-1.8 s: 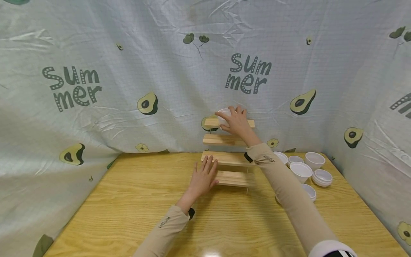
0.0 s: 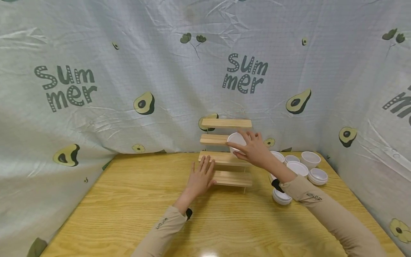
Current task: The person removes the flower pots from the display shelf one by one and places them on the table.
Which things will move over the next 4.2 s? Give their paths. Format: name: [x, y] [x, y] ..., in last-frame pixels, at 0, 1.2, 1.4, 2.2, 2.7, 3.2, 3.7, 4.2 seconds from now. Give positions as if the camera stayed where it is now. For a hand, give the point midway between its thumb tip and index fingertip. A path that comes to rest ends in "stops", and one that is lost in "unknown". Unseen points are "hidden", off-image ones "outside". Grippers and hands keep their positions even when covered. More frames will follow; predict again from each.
white round flower pot: [236, 142] [270, 168] [277, 172] [312, 185] [324, 187] [325, 188] [322, 189] [322, 190]
right hand: [227, 148] [260, 172] [266, 176] [300, 184] [313, 182] stops

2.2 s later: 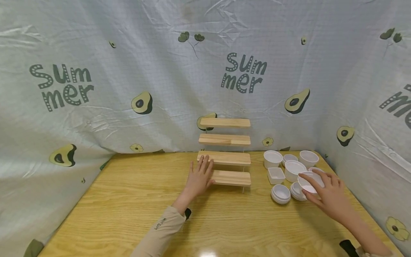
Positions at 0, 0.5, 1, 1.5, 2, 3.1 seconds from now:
white round flower pot: [310, 184] [322, 187] [323, 187] [320, 188] stops
right hand: [299, 184] [311, 181] [313, 181] [310, 182] [310, 182] [306, 181]

